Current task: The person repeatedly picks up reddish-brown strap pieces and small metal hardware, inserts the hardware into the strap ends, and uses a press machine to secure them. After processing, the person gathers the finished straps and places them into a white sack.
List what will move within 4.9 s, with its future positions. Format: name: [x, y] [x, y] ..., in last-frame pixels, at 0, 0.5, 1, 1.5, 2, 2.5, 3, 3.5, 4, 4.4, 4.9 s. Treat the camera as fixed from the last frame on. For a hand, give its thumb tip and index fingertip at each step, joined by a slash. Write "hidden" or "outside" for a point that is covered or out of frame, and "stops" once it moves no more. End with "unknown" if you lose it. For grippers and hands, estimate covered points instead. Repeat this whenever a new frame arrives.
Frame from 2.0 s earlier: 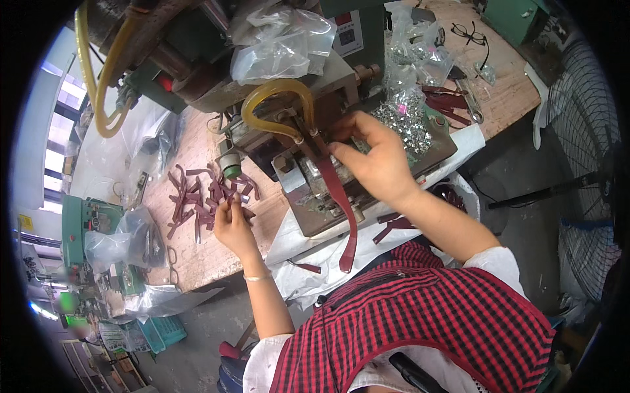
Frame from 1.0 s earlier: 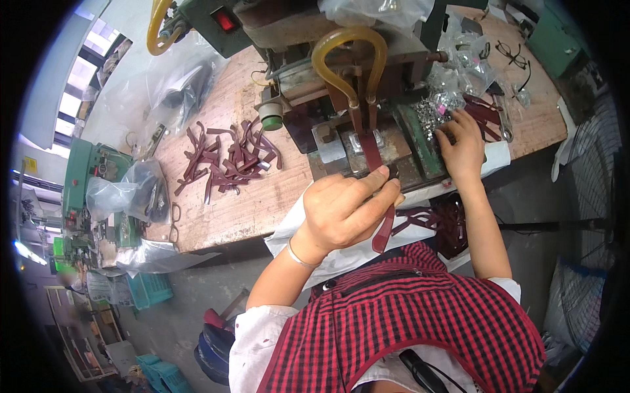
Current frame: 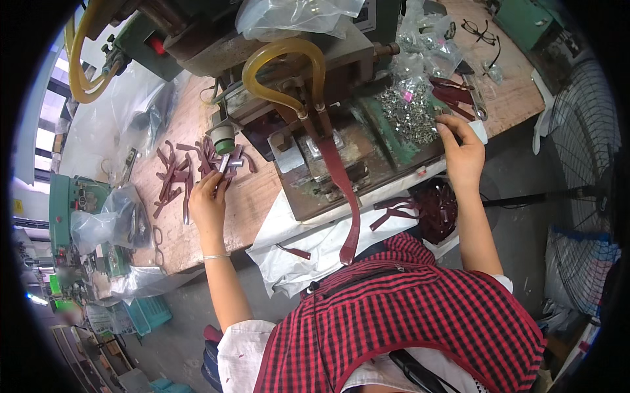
reddish-brown strap: [222, 167] [232, 166] [340, 199] [339, 190] [345, 189] [345, 189] [344, 189] hidden hidden hidden hidden
reddish-brown strap: hidden hidden [228, 189] [228, 189] [228, 189] [209, 182] [215, 191] [347, 193] stops
left hand: [222, 183]/[219, 176] [234, 176]/[234, 167] [356, 213]/[356, 201] [356, 201]/[357, 195] [204, 203]/[203, 195] [221, 179]/[219, 176] [203, 183]/[210, 169] [348, 193]/[344, 188] [341, 197]/[342, 190] [189, 198]/[188, 192] [214, 180]/[212, 170]
right hand: [436, 127]/[434, 118] [334, 128]/[334, 104] [363, 132]/[357, 102] [383, 106]/[385, 100] [415, 99]/[416, 96] [423, 123]/[419, 112] [328, 128]/[325, 105] [384, 120]/[381, 96] [378, 98]/[376, 91] [414, 117]/[418, 106] [412, 119]/[416, 110]

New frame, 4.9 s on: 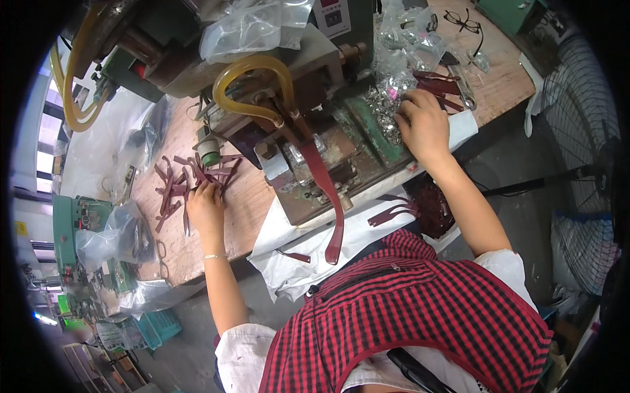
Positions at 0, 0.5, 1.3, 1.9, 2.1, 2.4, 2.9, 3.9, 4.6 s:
reddish-brown strap: [205, 179] [209, 195] [328, 194] stops
reddish-brown strap: hidden hidden hidden hidden hidden hidden [215, 170] [185, 204] [306, 218]
left hand: [212, 190]/[210, 181] [203, 190]/[212, 188] [334, 198]/[333, 190] [337, 193]/[336, 187] [317, 212]/[314, 202] [226, 178]/[217, 166] [218, 182]/[217, 179] [164, 208]/[193, 164] [294, 193]/[324, 214]
right hand: [399, 115]/[402, 106] [381, 100]/[377, 90] [397, 123]/[399, 105] [403, 76]/[404, 73] [402, 78]/[407, 79] [396, 77]/[397, 74] [398, 126]/[392, 115] [318, 110]/[313, 102] [358, 137]/[352, 104]

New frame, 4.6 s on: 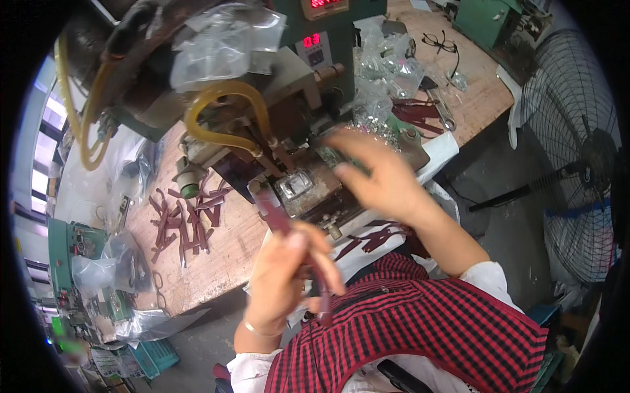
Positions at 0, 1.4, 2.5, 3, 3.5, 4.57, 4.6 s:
reddish-brown strap: [298, 248] [323, 216] hidden hidden hidden hidden hidden
reddish-brown strap: hidden [204, 196] [297, 233] [328, 217] [332, 216] [326, 212] [330, 218]
left hand: [285, 228]/[314, 244] [204, 206]/[204, 200] [303, 225]/[296, 223] [329, 209]/[325, 211] [175, 212]/[173, 204] [214, 223]/[210, 220] [218, 228]/[214, 225]
right hand: [343, 170]/[336, 139] [385, 133]/[385, 126] [317, 183]/[305, 150] [378, 144]/[383, 137] [382, 137]/[383, 132] [297, 172]/[296, 148] [296, 172]/[296, 147]

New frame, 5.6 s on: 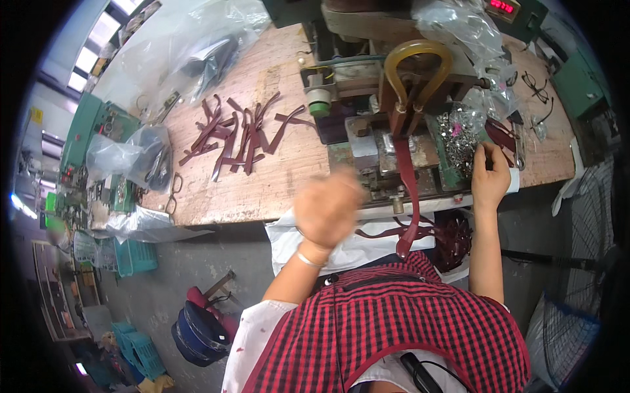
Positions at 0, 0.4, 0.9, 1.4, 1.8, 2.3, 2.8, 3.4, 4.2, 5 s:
reddish-brown strap: [266, 110] [266, 110] [267, 106] [267, 122] [410, 191] [414, 191] [404, 191] [404, 191] hidden hidden
left hand: [358, 178]/[347, 164] [342, 142]/[313, 105] [278, 119]/[269, 120] [264, 126]/[262, 120] [409, 195]/[413, 193] [414, 199]/[418, 194] [332, 144]/[322, 136] [287, 131]/[288, 128] [308, 128]/[264, 102] [294, 136]/[261, 121]
right hand: [479, 147]/[482, 144] [467, 141]/[469, 136] [459, 153]/[459, 142] [402, 130]/[410, 106] [449, 142]/[451, 130] [504, 296]/[469, 287] [481, 226]/[473, 206] [466, 149]/[471, 146] [472, 152]/[477, 144] [479, 210]/[479, 203]

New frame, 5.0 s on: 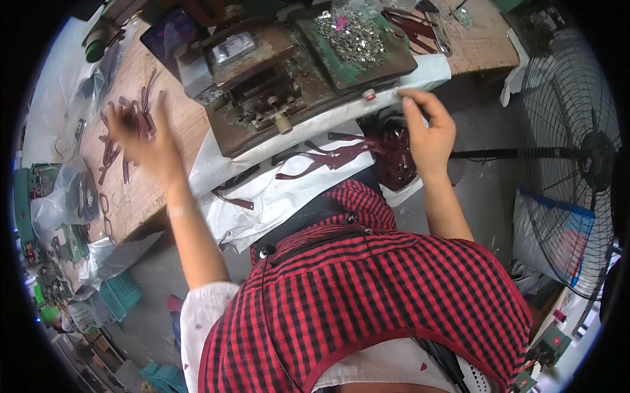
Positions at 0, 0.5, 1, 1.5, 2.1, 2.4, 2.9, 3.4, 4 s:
bunch of reddish-brown straps: [126, 133] [126, 133] [126, 133] [126, 133] [126, 133] [126, 133] [126, 133] [153, 118] [149, 122]
left hand: [158, 105]/[125, 108] [247, 174]/[231, 166] [390, 187]/[394, 173] [197, 258]/[196, 253] [232, 215]/[226, 209] [200, 270]/[196, 267] [118, 196]/[110, 193] [151, 105]/[142, 101] [141, 156]/[119, 146]
right hand: [401, 104]/[398, 96] [258, 183]/[253, 164] [396, 165]/[397, 159] [335, 116]/[335, 104] [363, 129]/[364, 116] [377, 175]/[377, 157] [234, 199]/[223, 179] [170, 108]/[184, 92] [169, 109]/[196, 106]

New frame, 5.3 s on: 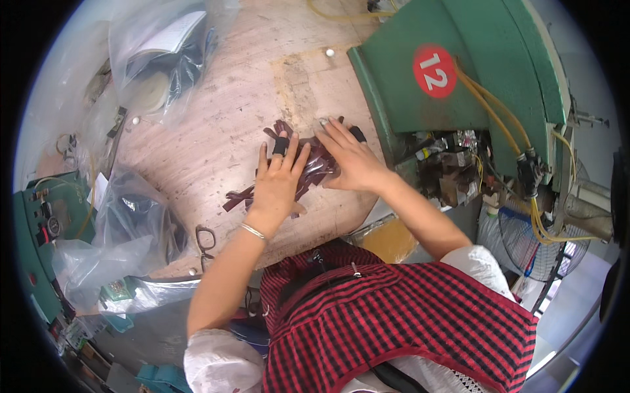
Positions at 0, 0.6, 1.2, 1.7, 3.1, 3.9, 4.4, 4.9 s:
bunch of reddish-brown straps: [303, 167] [305, 161] [316, 145] [348, 151] [429, 363] [487, 334] [531, 287] [534, 254]
reddish-brown strap: hidden hidden [231, 172] [258, 175] [408, 272] [502, 286] [551, 271] hidden
left hand: [300, 211]/[305, 145] [278, 175]/[288, 142] [232, 139]/[231, 127] [285, 138]/[278, 140] [421, 258]/[420, 268] [511, 281]/[510, 284] [552, 266]/[549, 265] [439, 314]/[437, 310]
right hand: [330, 181]/[320, 131] [323, 173]/[320, 148] [323, 168]/[332, 153] [343, 179]/[353, 169] [423, 368]/[422, 364] [483, 337]/[481, 335] [527, 288]/[525, 288] [537, 259]/[535, 259]

